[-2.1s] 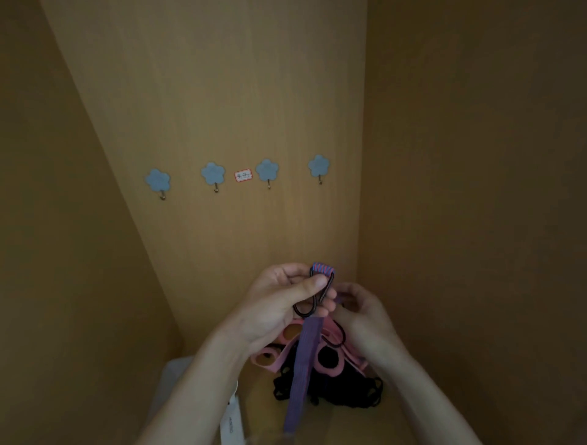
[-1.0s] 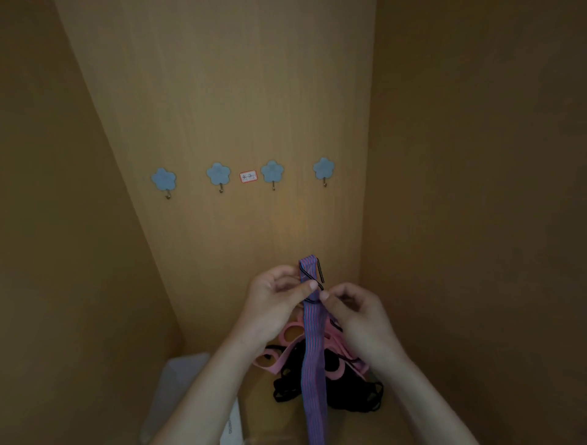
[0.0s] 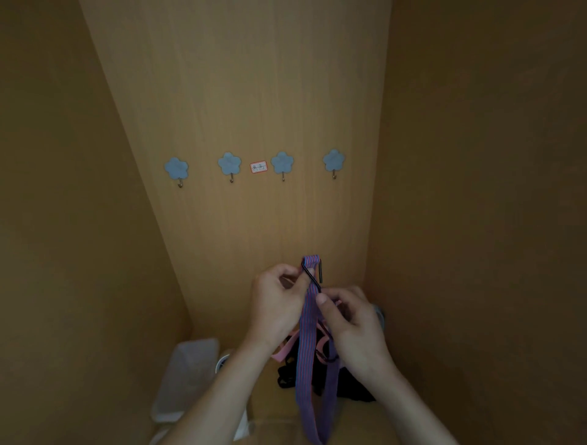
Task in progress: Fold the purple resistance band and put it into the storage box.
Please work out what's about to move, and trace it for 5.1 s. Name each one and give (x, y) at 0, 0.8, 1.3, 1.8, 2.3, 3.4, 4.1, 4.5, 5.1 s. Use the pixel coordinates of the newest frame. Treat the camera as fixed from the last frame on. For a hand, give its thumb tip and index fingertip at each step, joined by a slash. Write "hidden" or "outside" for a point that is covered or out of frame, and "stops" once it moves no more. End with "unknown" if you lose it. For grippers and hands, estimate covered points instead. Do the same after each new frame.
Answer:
purple striped resistance band: (307, 344) (329, 349) (285, 354) (316, 336) (334, 346) (325, 330) (331, 335) (311, 323) (306, 276)
left hand: (311, 269)/(310, 281) (310, 253)/(315, 271) (312, 283)/(307, 276) (309, 281)/(309, 282) (327, 294)/(332, 294) (328, 310)/(324, 306) (334, 317)/(331, 318) (288, 255)/(303, 251) (306, 223)/(318, 202)
right hand: (315, 296)/(313, 300) (318, 320)/(328, 331) (344, 307)/(331, 282) (328, 294)/(327, 289) (335, 293)/(334, 299) (332, 299)/(339, 304) (326, 271)/(324, 294) (318, 261)/(320, 257) (304, 201)/(314, 189)

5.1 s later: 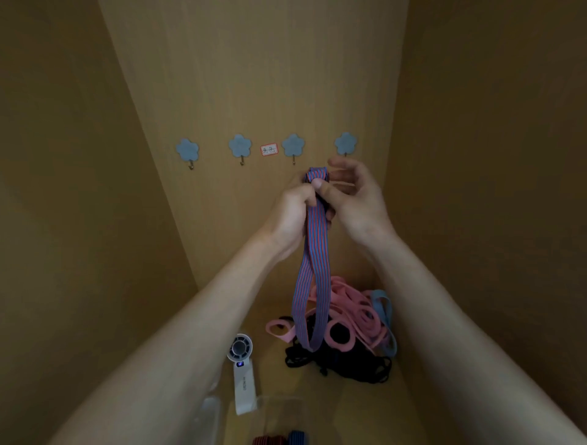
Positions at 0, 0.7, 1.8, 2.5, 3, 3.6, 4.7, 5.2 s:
purple striped resistance band: (316, 257) (313, 270) (307, 283) (315, 294) (317, 291) (308, 280) (319, 260) (315, 282)
left hand: (317, 203)/(329, 183) (301, 200)/(308, 206) (316, 230)/(324, 239) (315, 236)/(321, 243) (283, 197)/(318, 225) (308, 213)/(334, 231) (326, 260)/(335, 261) (318, 244)/(332, 256)
right hand: (315, 182)/(326, 170) (322, 186)/(316, 185) (306, 201)/(312, 209) (309, 221)/(304, 209) (334, 258)/(316, 246) (313, 247)/(315, 244) (328, 212)/(323, 229) (320, 230)/(324, 223)

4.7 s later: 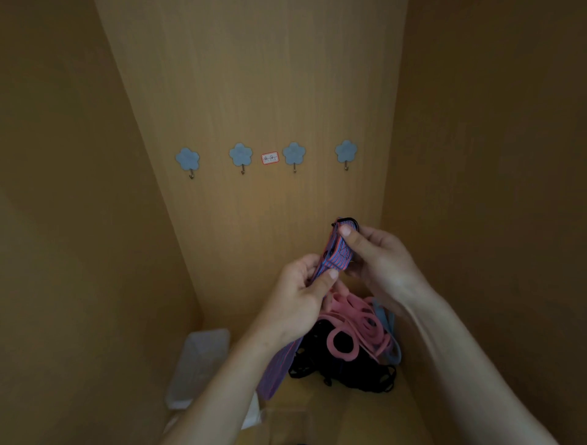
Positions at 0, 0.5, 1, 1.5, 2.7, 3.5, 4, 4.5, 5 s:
purple striped resistance band: (326, 271) (322, 293) (316, 299) (318, 314) (322, 309) (331, 311) (329, 315) (332, 303) (330, 302)
left hand: (332, 270)/(341, 270) (324, 254)/(338, 266) (318, 268)/(335, 265) (322, 246)/(336, 252) (327, 271)/(340, 277) (330, 276)/(331, 255) (337, 308)/(324, 251) (332, 293)/(328, 267) (328, 303)/(351, 297)
right hand: (334, 223)/(329, 239) (325, 240)/(329, 233) (321, 253)/(327, 235) (329, 267)/(323, 256) (325, 262)/(332, 236) (336, 290)/(323, 273) (335, 284)/(330, 259) (336, 274)/(346, 250) (324, 296)/(325, 263)

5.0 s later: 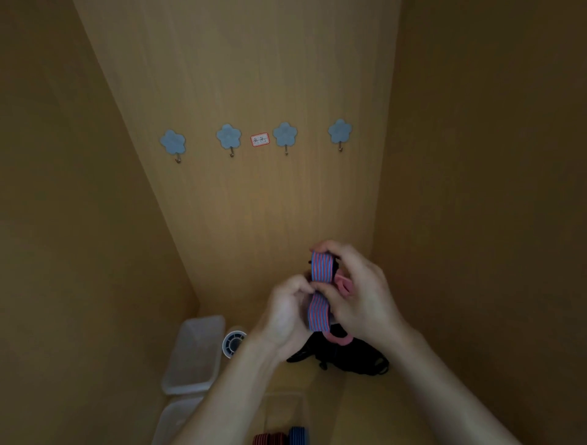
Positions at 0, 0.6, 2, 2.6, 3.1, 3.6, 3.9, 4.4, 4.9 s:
purple striped resistance band: (321, 289) (323, 292) (282, 396) (284, 408) (283, 415) (287, 418) (287, 419) (280, 418) (282, 417)
left hand: (320, 290)/(343, 284) (324, 264)/(336, 265) (272, 409)/(280, 373) (269, 434)/(264, 404) (259, 428)/(268, 415) (261, 426)/(266, 426) outside/(268, 417) outside/(263, 410) outside/(268, 414)
right hand: (316, 283)/(316, 249) (316, 302)/(310, 255) (290, 407)/(301, 390) (292, 421)/(286, 393) (300, 422)/(291, 409) (303, 423)/(293, 413) (299, 427)/(292, 413) outside/(286, 409) outside/(288, 411)

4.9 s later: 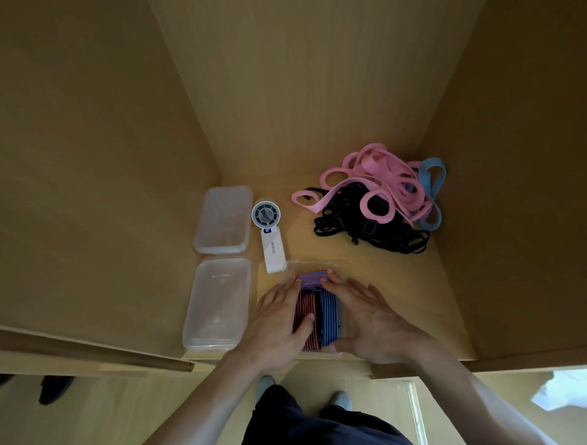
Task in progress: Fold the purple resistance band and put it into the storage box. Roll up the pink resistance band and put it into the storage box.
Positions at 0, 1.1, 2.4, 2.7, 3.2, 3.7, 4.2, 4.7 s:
purple striped resistance band: (313, 280) (308, 273) (306, 279) (305, 280) (297, 280) (310, 279) stops
clear plastic lid: (217, 303) (217, 303) (217, 303) (217, 303) (217, 303) (213, 307) (211, 307) (204, 312)
left hand: (311, 312)/(300, 277) (309, 278)/(314, 261) (297, 283)/(303, 269) (294, 285)/(307, 271) (227, 319)/(237, 304) (210, 372)/(206, 332) (204, 372)/(204, 333) (190, 367)/(195, 337)
right hand: (326, 347)/(323, 275) (343, 302)/(334, 266) (328, 294)/(320, 285) (326, 294)/(320, 292) (308, 292)/(294, 289) (229, 332)/(246, 323) (242, 325)/(242, 337) (249, 324)/(247, 342)

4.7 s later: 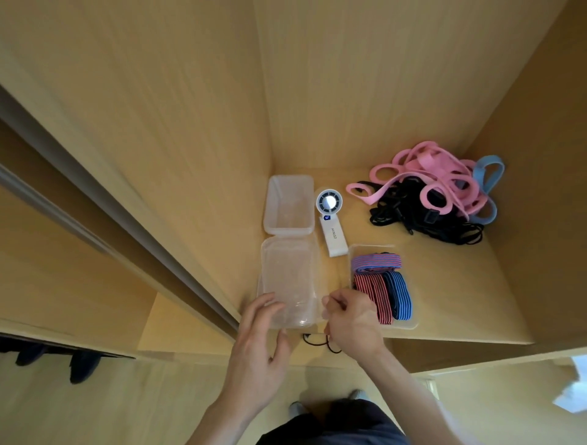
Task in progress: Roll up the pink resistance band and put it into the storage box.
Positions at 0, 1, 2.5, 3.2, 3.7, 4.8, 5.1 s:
purple striped resistance band: (376, 262) (376, 262) (376, 262) (376, 262) (376, 262) (389, 222) (396, 177)
clear plastic storage box: (382, 287) (382, 287) (382, 287) (382, 287) (382, 287) (390, 252) (389, 201)
clear plastic lid: (293, 283) (383, 282) (379, 283) (381, 283) (382, 282) (388, 251) (385, 202)
left hand: (283, 329)/(288, 303) (366, 276)/(353, 249) (366, 266)/(354, 233) (377, 288)/(356, 249) (379, 286)/(354, 249) (307, 242)/(304, 230) (299, 239)/(302, 233)
right hand: (327, 298)/(327, 313) (418, 291)/(412, 272) (390, 280)/(393, 244) (403, 279)/(402, 250) (400, 280)/(399, 248) (411, 234)/(417, 245) (416, 193)/(403, 201)

